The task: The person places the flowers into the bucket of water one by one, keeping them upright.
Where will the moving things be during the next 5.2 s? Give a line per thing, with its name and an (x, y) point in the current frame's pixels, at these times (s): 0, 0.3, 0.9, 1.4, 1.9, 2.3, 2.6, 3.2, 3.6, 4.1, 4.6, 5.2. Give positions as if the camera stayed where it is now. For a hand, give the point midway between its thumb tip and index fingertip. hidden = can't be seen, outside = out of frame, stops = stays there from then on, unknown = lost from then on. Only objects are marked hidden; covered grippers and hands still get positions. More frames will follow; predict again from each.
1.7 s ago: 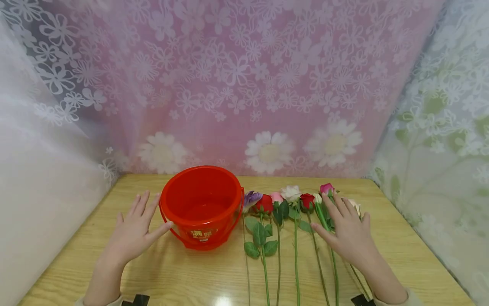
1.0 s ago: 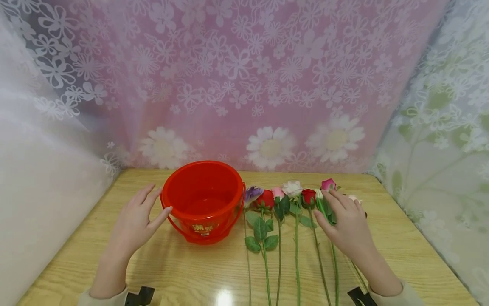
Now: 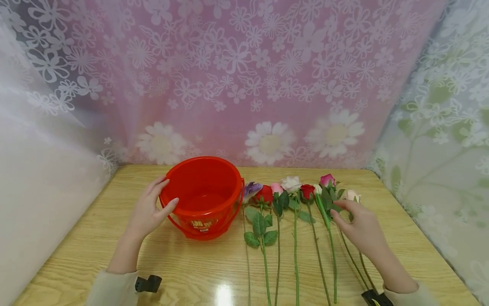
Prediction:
peach rose: (357, 224) (357, 224) (357, 224) (357, 224) (357, 226) (357, 226) (358, 226) (359, 226) (362, 221) (359, 212) (344, 207) (326, 195)
right hand: (337, 208) (346, 209) (356, 215) (358, 226) (361, 231) (362, 234) (362, 235) (365, 233) (366, 223) (361, 213) (347, 206) (330, 196)

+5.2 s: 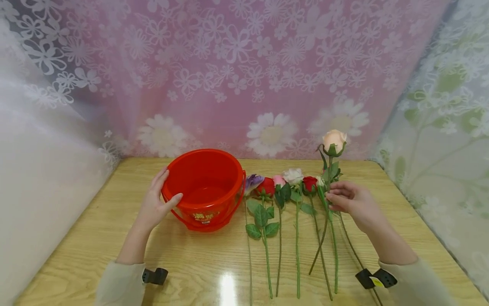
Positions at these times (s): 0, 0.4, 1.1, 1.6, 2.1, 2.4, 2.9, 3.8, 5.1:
peach rose: (329, 189) (316, 175) (302, 147) (272, 150) (245, 159) (237, 161) (230, 162) (227, 164) (224, 163)
right hand: (332, 190) (319, 175) (307, 144) (279, 146) (250, 158) (239, 164) (234, 168) (232, 167) (257, 180)

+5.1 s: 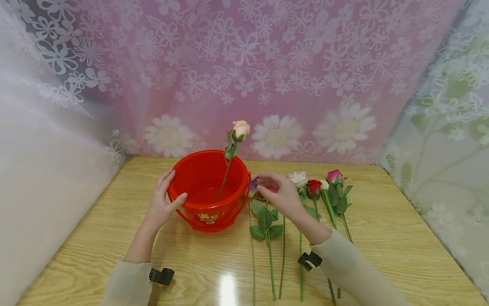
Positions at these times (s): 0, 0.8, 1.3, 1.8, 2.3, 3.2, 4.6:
right hand: (262, 182) (289, 191) (306, 198) (325, 202) (342, 207) (352, 211) (348, 222)

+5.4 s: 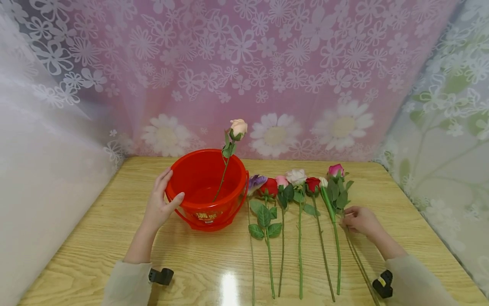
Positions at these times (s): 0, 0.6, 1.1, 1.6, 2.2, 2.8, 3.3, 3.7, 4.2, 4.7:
magenta rose: (344, 213) (348, 208) (349, 200) (340, 189) (334, 173) (336, 158) (342, 139) (326, 131) (288, 139) (264, 150)
right hand: (348, 216) (350, 208) (351, 197) (344, 185) (336, 169) (342, 151) (350, 134) (332, 127) (293, 134) (267, 148)

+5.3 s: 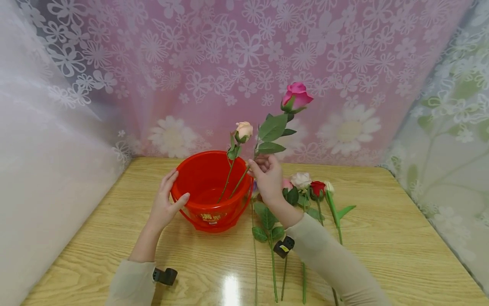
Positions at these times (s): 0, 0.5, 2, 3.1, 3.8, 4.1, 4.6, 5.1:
right hand: (257, 159) (256, 157) (259, 161) (280, 181) (299, 189) (306, 192) (321, 200) (336, 209)

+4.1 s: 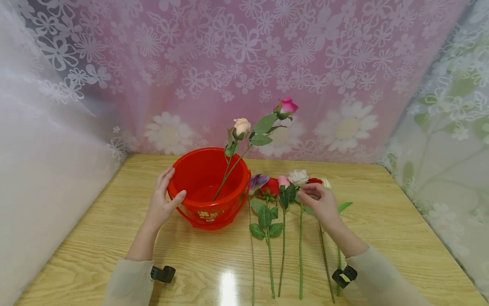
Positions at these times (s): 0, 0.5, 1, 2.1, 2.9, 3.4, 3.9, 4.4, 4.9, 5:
white tulip: (335, 221) (335, 221) (335, 221) (335, 221) (335, 222) (335, 223) (338, 222) (342, 217) (346, 212) (345, 211)
right hand: (304, 190) (318, 198) (333, 207) (342, 224) (342, 233) (343, 235) (344, 233) (347, 228) (348, 220) (347, 219)

